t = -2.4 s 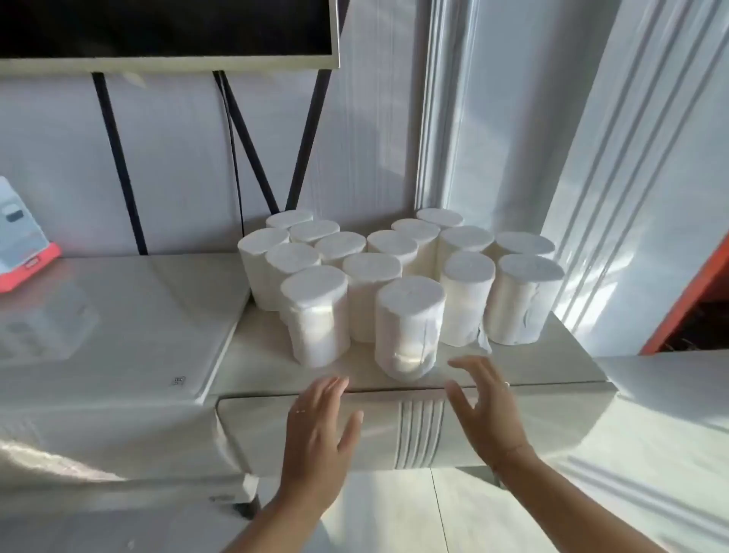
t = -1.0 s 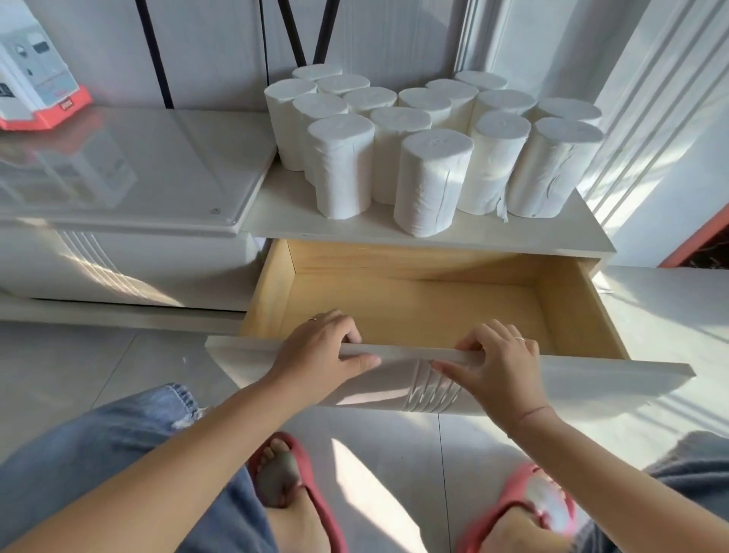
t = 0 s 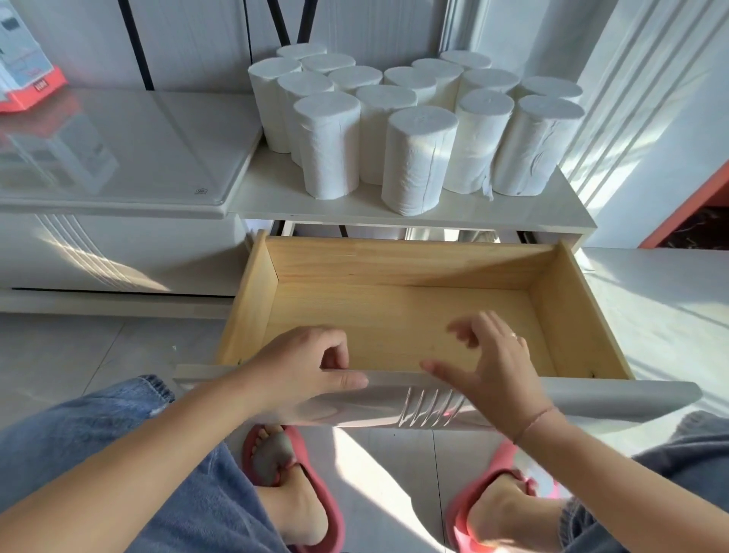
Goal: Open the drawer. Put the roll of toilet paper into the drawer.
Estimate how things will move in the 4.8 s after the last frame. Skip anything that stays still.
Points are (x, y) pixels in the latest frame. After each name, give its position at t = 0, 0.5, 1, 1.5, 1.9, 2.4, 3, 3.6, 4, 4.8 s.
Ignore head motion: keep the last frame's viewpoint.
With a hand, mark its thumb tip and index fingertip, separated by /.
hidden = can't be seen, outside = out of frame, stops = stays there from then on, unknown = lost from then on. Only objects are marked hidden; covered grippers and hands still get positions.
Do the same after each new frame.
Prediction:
wooden drawer with white front: (421, 336) (402, 334) stops
white toilet paper roll: (417, 161) (411, 161) (327, 269) (335, 283) (297, 265) (284, 260) (285, 252) stops
white toilet paper roll: (329, 146) (329, 146) (329, 146) (329, 146) (329, 146) (329, 146) (321, 150) (357, 258) (361, 283) (281, 314)
left hand: (369, 381)/(340, 366) (281, 264)/(263, 226) (280, 257)/(259, 225) (282, 251)/(262, 225) (285, 248)/(273, 225) (296, 261)/(279, 226) stops
right hand: (418, 364)/(445, 337) (387, 141)/(444, 98) (315, 289)/(332, 226) (336, 262)/(358, 267) (300, 255)/(315, 273) (314, 193)/(341, 198) (297, 133)/(333, 106) (341, 269)/(364, 212) (343, 289)/(372, 234) (277, 291)/(294, 310)

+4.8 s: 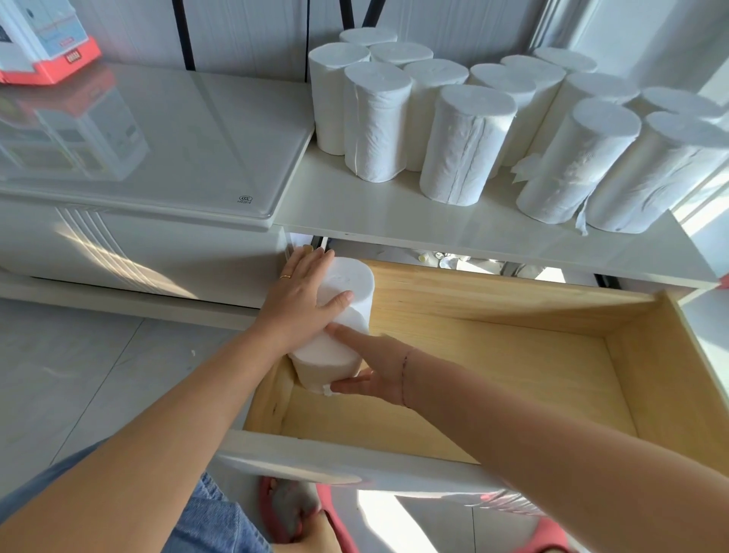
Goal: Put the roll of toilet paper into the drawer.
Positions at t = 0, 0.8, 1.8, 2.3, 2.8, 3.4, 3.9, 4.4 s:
white toilet paper roll: (326, 353) (344, 348) stops
white toilet paper roll: (465, 145) (458, 145) (440, 337) (426, 369) (324, 405) (314, 405) stops
white toilet paper roll with torn flap: (576, 162) (576, 162) (576, 162) (576, 162) (576, 162) (576, 162) (569, 163) (480, 285)
left hand: (348, 288)/(330, 246) (359, 292)/(346, 248) (365, 294)/(356, 253) (364, 292)/(356, 252) (364, 292)/(356, 253) (387, 306)/(374, 257) (394, 301)/(384, 254) (393, 301)/(383, 257)
right hand: (324, 327)/(338, 343) (450, 153)/(472, 136) (445, 377)/(431, 319) (433, 363)/(421, 354) (330, 400)/(330, 406) (507, 206)/(550, 179) (549, 143)/(592, 97) (468, 308)/(463, 209)

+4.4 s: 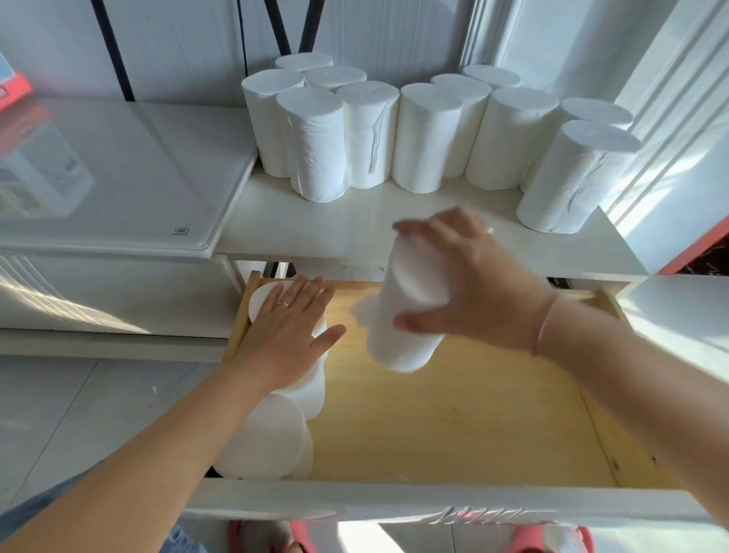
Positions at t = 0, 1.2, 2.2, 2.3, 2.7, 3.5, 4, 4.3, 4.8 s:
white toilet paper roll with torn flap: (412, 302) (357, 327) (362, 317) stops
white toilet paper roll: (314, 145) (314, 145) (316, 159) (341, 177) (469, 271) (397, 375) (357, 374) (361, 379) (361, 379)
white toilet paper roll: (576, 177) (576, 177) (576, 177) (576, 177) (576, 177) (576, 177) (576, 177) (576, 177) (555, 179)
left hand: (340, 322)/(331, 278) (340, 320)/(332, 276) (334, 314)/(328, 272) (334, 313)/(330, 272) (335, 314)/(335, 276) (339, 314)/(331, 272) (361, 318)/(355, 275) (395, 325)/(384, 278) (409, 323)/(393, 272)
right hand: (397, 328)/(392, 229) (368, 312)/(390, 312) (297, 171)/(335, 144) (321, 193)/(355, 159) (466, 311)/(458, 255) (398, 367)/(392, 366) (358, 348)/(363, 368) (523, 209)/(554, 201) (540, 191)/(564, 163)

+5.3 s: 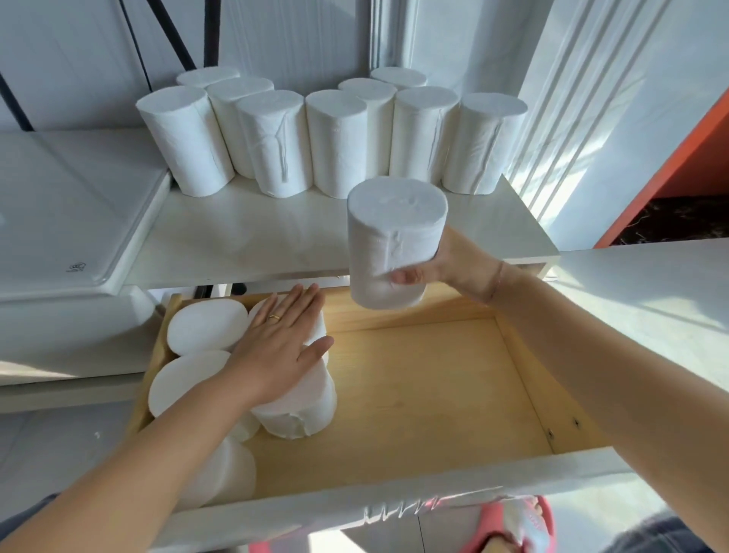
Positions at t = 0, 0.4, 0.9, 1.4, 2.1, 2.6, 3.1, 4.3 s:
white toilet paper roll: (393, 242) (390, 383) (338, 448) (275, 457) (283, 459) stops
white toilet paper roll: (483, 144) (483, 144) (483, 144) (483, 144) (483, 144) (478, 146) (448, 211) (356, 331)
right hand: (393, 283)/(378, 229) (420, 417)/(387, 371) (346, 440)/(339, 464) (281, 449)/(281, 448) (463, 150)/(523, 135) (458, 160)/(473, 139) (437, 253)/(433, 199) (358, 313)/(356, 325)

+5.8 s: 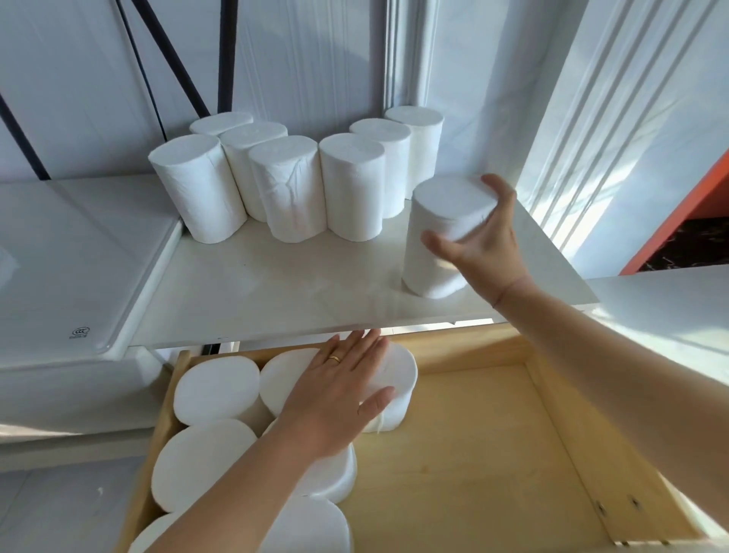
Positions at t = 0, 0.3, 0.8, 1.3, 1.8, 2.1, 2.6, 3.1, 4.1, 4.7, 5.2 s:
white toilet paper roll: (445, 236) (496, 317) (467, 398) (458, 434) (391, 458) (396, 454) stops
white toilet paper roll: (353, 187) (353, 187) (353, 187) (353, 187) (353, 187) (353, 187) (353, 186) (410, 249) (495, 482) (408, 540) (405, 534)
left hand: (390, 383)/(385, 329) (390, 382)/(384, 327) (389, 380)/(373, 326) (374, 375)/(384, 338) (382, 386)/(383, 340) (387, 389)/(380, 338) (389, 388)/(382, 333) (385, 389)/(379, 335) (388, 386)/(381, 336) (388, 384)/(381, 336) (357, 355)/(349, 314)
right hand: (423, 235)/(478, 179) (479, 350)/(530, 252) (455, 421)/(488, 345) (462, 422)/(469, 416) (386, 441)/(389, 458) (409, 317)/(430, 317) (333, 194)/(378, 170) (399, 267)/(420, 220) (496, 463)/(476, 450) (419, 533)/(410, 516) (405, 317)/(428, 322)

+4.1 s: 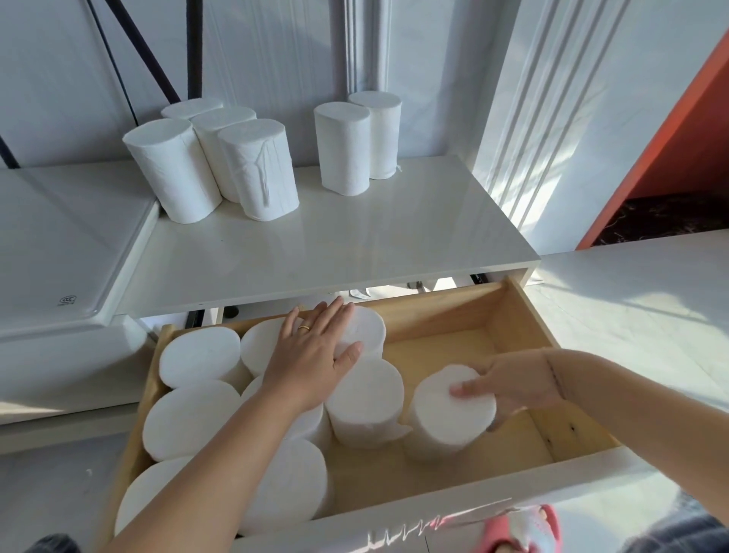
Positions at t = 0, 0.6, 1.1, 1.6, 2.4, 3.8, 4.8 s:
white toilet paper roll: (450, 410) (377, 463) (374, 456) stops
white toilet paper roll: (261, 169) (261, 169) (261, 169) (257, 167) (361, 232) (411, 340) (415, 335)
left hand: (357, 338)/(350, 297) (357, 337)/(350, 297) (327, 309)/(319, 277) (285, 290)/(266, 261) (287, 289)/(269, 263) (389, 344)/(374, 295) (354, 272)/(339, 255)
right hand: (450, 394)/(436, 389) (385, 453)/(380, 447) (367, 273)/(388, 277) (232, 183)/(293, 143) (345, 251)/(380, 199) (420, 319)/(420, 340) (318, 161)/(350, 140)

